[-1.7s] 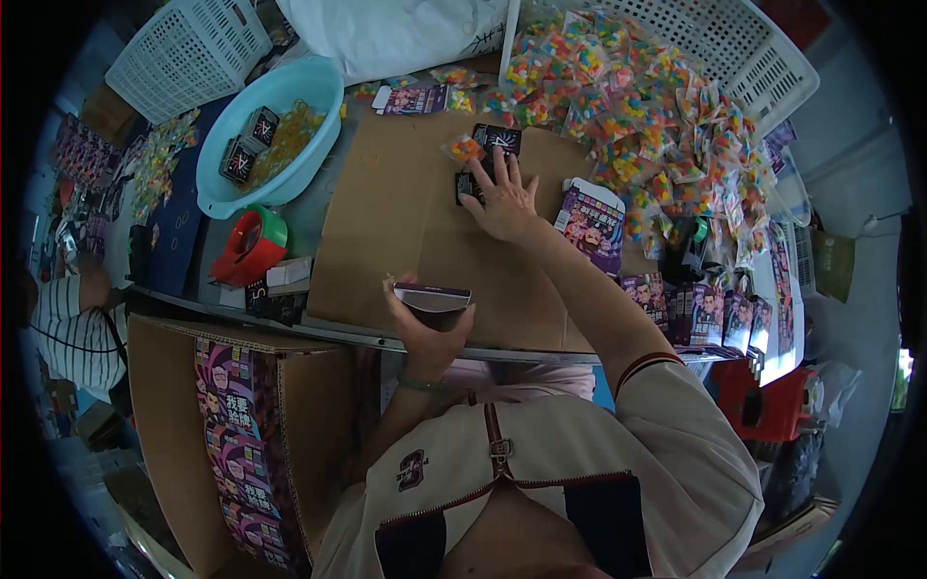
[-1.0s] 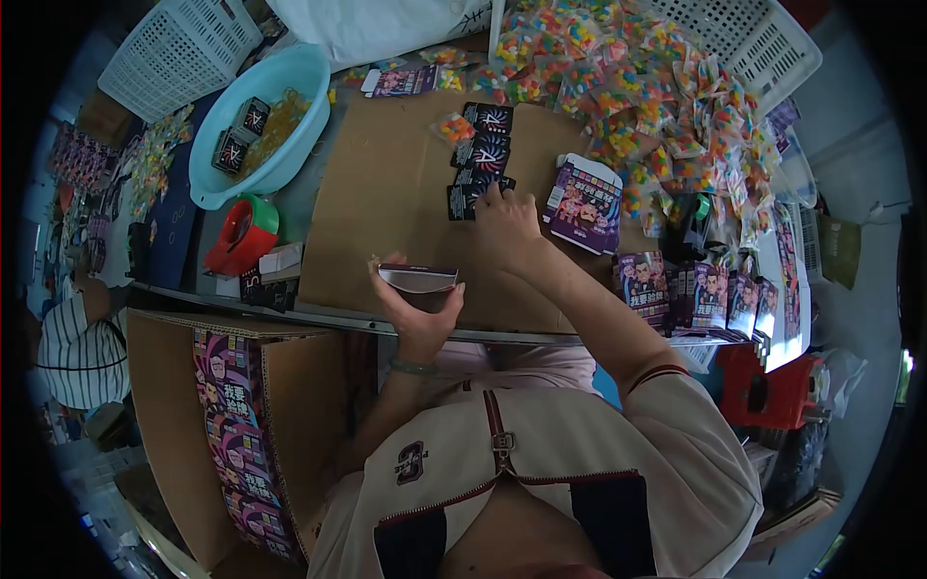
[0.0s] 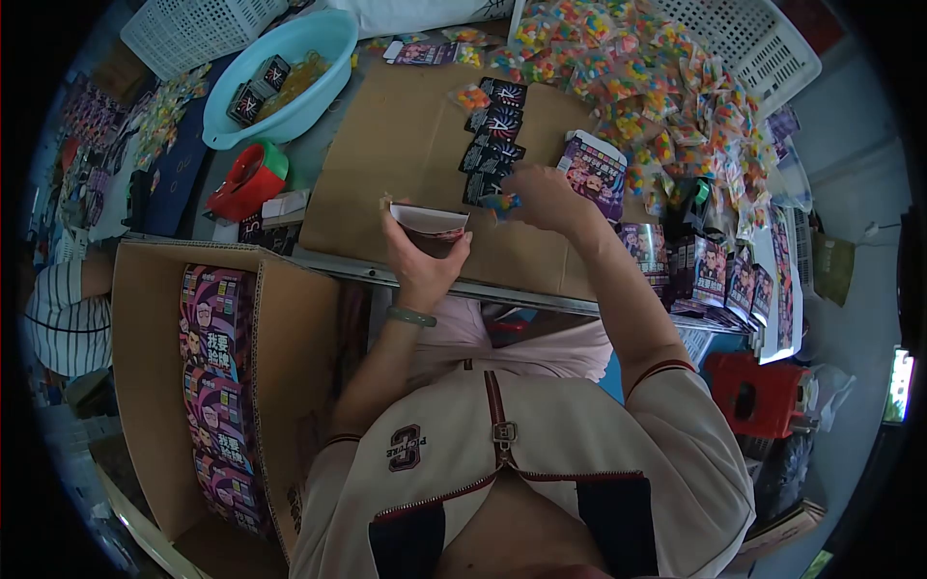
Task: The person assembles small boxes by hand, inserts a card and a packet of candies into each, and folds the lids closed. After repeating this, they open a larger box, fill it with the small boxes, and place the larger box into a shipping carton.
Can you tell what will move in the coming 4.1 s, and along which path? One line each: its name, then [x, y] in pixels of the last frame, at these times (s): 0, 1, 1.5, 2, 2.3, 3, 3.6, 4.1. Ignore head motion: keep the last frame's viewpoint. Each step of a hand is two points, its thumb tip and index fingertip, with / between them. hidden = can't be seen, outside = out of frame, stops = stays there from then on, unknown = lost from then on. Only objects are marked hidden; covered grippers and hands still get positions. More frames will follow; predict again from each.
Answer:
small purple printed box: [430, 230] [463, 240] [462, 236] [466, 246] [465, 254] [475, 240] stops
blue and multicolored candy packet: [501, 203] [511, 207] [518, 210] hidden hidden hidden hidden hidden
small bunch of black cards: [485, 185] [508, 189] [526, 193] [463, 229] [469, 230] [479, 232] hidden hidden
left hand: [467, 239]/[391, 201] [490, 272]/[443, 204] [498, 259]/[426, 207] [503, 255]/[432, 201] [509, 249]/[444, 198] [447, 243]/[438, 229] [465, 240]/[465, 226] [470, 241]/[475, 230]
right hand: [515, 211]/[508, 193] [484, 259]/[474, 216] [545, 200]/[542, 171] [472, 222]/[455, 208] [464, 226]/[451, 206] [511, 248]/[513, 230] [512, 247]/[508, 234] [513, 254]/[508, 232]

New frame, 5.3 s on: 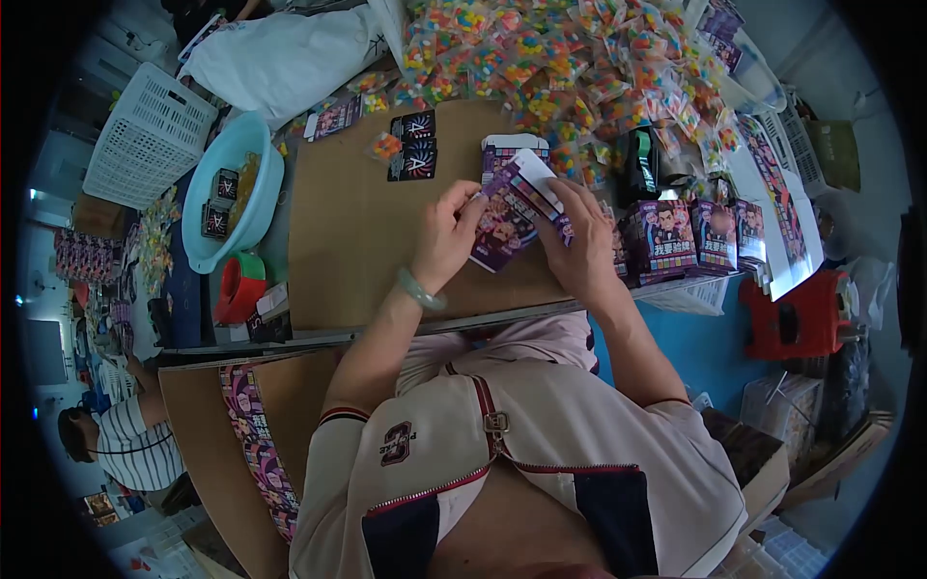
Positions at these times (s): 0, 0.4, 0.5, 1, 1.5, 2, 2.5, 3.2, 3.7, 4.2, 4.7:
small purple printed box: [511, 214] [446, 266] [444, 275] [445, 314] [441, 353] [441, 351] [438, 349] [370, 264] [356, 295] stops
mostly yellow candy packet: hidden hidden hidden hidden hidden hidden hidden hidden hidden [367, 174] [341, 251]
small bunch of black cards: [413, 164] [413, 164] [413, 164] [413, 164] [413, 164] [413, 164] [413, 164] [413, 164] [413, 164] [413, 164] [394, 195]
left hand: [485, 199]/[481, 195] [428, 261]/[420, 230] [432, 273]/[421, 240] [413, 300]/[409, 275] [407, 337]/[406, 330] [416, 333]/[413, 322] [409, 334]/[417, 329] [398, 285]/[331, 273] [400, 291]/[331, 284] stops
right hand: [539, 222]/[552, 182] [458, 243]/[461, 236] [436, 251]/[438, 246] [467, 285]/[470, 260] [453, 318]/[449, 306] [452, 317]/[451, 317] [467, 329]/[446, 317] [386, 270]/[396, 260] [546, 110]/[552, 104] [426, 158]/[429, 151] [406, 230]/[404, 217]

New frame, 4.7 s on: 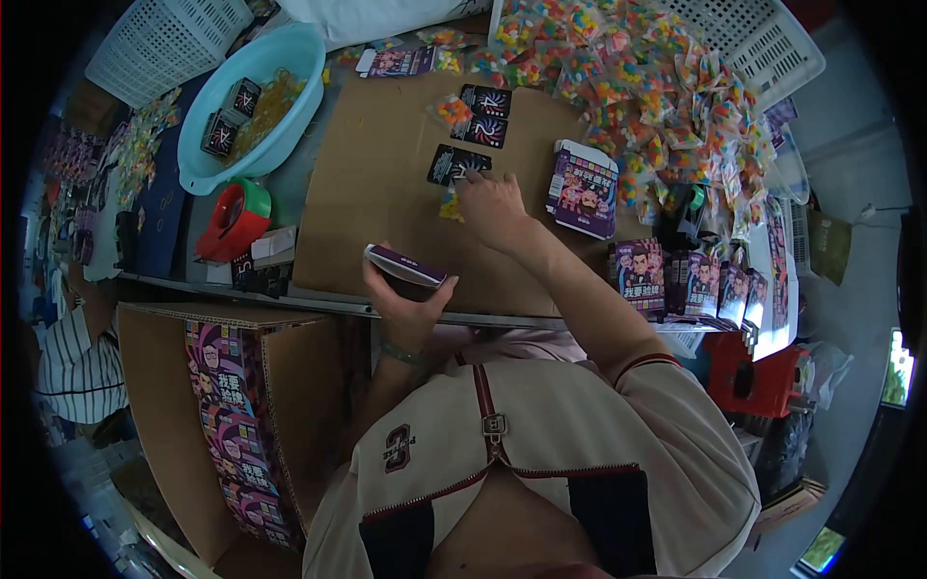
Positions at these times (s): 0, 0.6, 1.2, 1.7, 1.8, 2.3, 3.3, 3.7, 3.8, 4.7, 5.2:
small purple printed box: [406, 269] [408, 269] [409, 268] [406, 262] [406, 262] [419, 259] [449, 264] [442, 268] [443, 272] [446, 278] [646, 278]
mostly yellow candy packet: [453, 206] [453, 206] [453, 206] [453, 206] [468, 291] [419, 264] hidden hidden hidden hidden hidden
small bunch of black cards: [459, 166] [458, 168] [461, 192] [461, 254] [462, 257] [428, 235] [447, 266] [443, 267] hidden hidden hidden
black card marked A: [482, 132] [479, 132] [459, 164] stops
left hand: [450, 280]/[377, 248] [449, 280]/[374, 249] [449, 279]/[372, 248] [449, 275]/[371, 249] [450, 277]/[372, 252] [459, 271]/[375, 243] [423, 290]/[408, 279] [411, 280]/[407, 268] [412, 277]/[407, 266] [428, 290]/[429, 277] [630, 247]/[626, 236]
right hand: [463, 208]/[464, 194] [465, 188]/[481, 151] [481, 196]/[479, 169] [484, 269]/[470, 243] [479, 277]/[470, 246] [448, 220]/[436, 204] [471, 272]/[469, 252] [469, 270]/[466, 253] [474, 270]/[472, 252] [478, 288]/[470, 272] [673, 216]/[673, 202]

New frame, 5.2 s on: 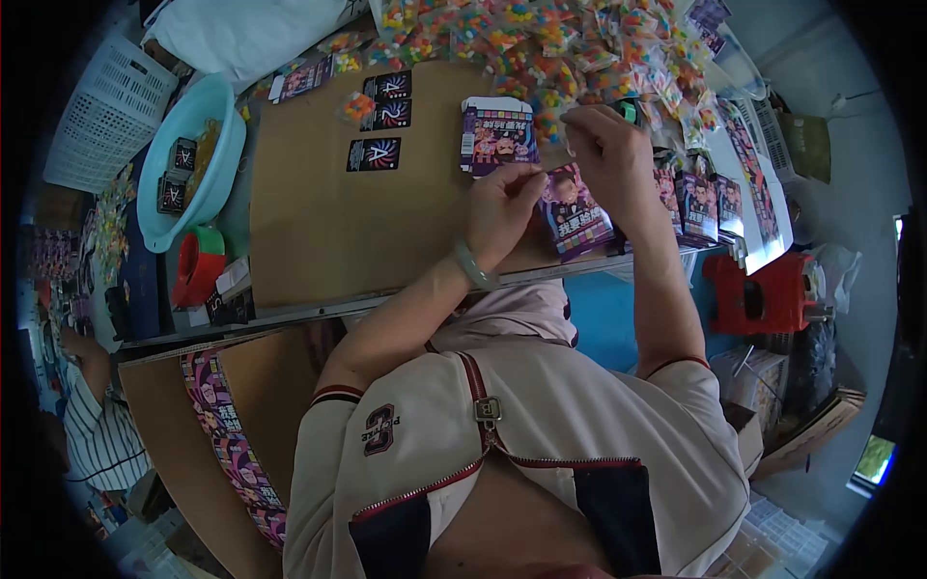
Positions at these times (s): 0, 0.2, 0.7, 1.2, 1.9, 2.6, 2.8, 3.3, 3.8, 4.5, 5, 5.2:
small purple printed box: [498, 138] [498, 138] [479, 146] [394, 238] [439, 330] [439, 332] [439, 331] [442, 326] [374, 289] [336, 246] [291, 273] [307, 274]
left hand: [544, 179]/[540, 170] [519, 168]/[503, 146] [482, 162]/[444, 127] [367, 225]/[359, 208] [402, 315]/[405, 304] [405, 320]/[400, 310] [408, 317]/[409, 298] [408, 304]/[414, 296] [332, 284]/[334, 269] [337, 266]/[307, 253] [335, 250]/[266, 270] [341, 255]/[266, 274]
right hand: [574, 130]/[570, 116] [573, 115]/[565, 98] [470, 130]/[478, 115] [385, 186]/[381, 163] [449, 302]/[450, 297] [450, 306]/[448, 293] [454, 305]/[447, 297] [463, 299]/[449, 292] [408, 289]/[374, 267] [329, 136]/[332, 119] [289, 263]/[298, 251] [319, 121]/[337, 114]

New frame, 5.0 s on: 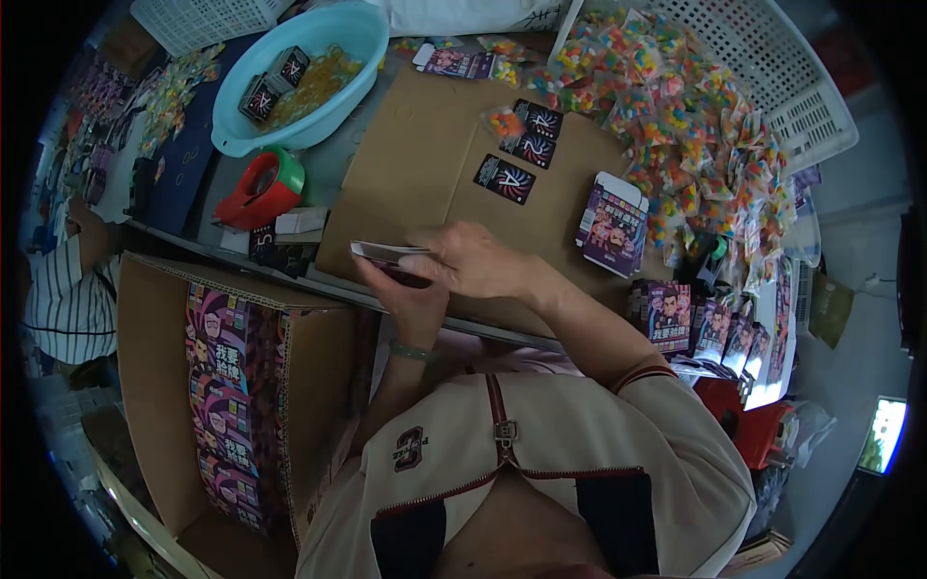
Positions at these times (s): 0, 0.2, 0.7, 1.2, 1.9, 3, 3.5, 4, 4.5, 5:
small purple printed box: [394, 262] [403, 266] [410, 263] [411, 262] [415, 257] [432, 253] [433, 282] [441, 295] [438, 295] [468, 283]
mostly orange candy packet: [504, 124] [506, 140] [509, 179] [524, 154] [471, 189] hidden hidden hidden hidden hidden
black card marked A: [504, 179] [504, 179] [504, 179] [513, 154] [459, 195] [426, 246] hidden hidden hidden hidden
left hand: [447, 259]/[359, 243] [446, 265]/[358, 246] [453, 267]/[370, 243] [452, 267]/[370, 243] [453, 267]/[372, 239] [458, 275]/[380, 244] [404, 299]/[394, 286] [411, 310]/[411, 302] [427, 305]/[426, 288] [439, 281]/[438, 263]
right hand: [410, 257]/[416, 245] [483, 123]/[494, 124] [505, 177]/[518, 164] [515, 164]/[537, 128] [470, 207]/[480, 174] [457, 266]/[458, 245] [464, 286]/[459, 268] [478, 302]/[476, 288] [479, 301]/[468, 292] [522, 315]/[518, 292]

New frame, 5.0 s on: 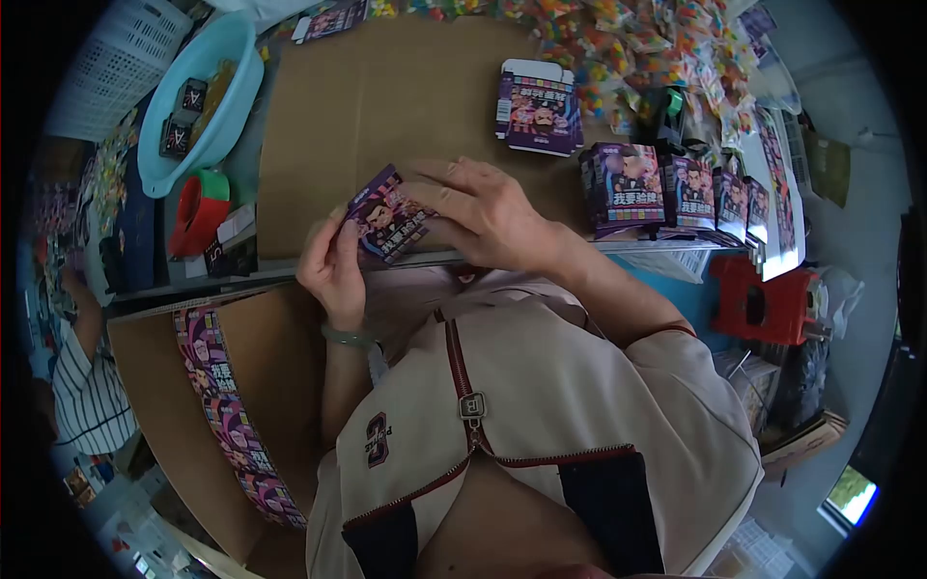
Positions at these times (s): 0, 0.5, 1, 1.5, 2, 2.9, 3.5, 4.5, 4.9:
small purple printed box: [388, 216] [764, 211] [752, 210] [752, 210] [752, 210] [752, 210] [752, 210] hidden hidden
large printed box with white flaps: [778, 181] [778, 181] [778, 181] [778, 181] [778, 196] [777, 189] [855, 187] [350, 16] outside
left hand: [348, 224]/[340, 206] [612, 141]/[608, 130] [559, 125]/[560, 125] [518, 146]/[521, 148] [520, 152]/[523, 155] [496, 162]/[500, 162] [558, 145]/[560, 146] [254, 146]/[300, 131] unknown
right hand: [429, 226]/[410, 202] [769, 195]/[769, 186] [757, 222]/[777, 218] [755, 239]/[779, 225] [759, 273]/[782, 253] [774, 265]/[782, 255] unknown

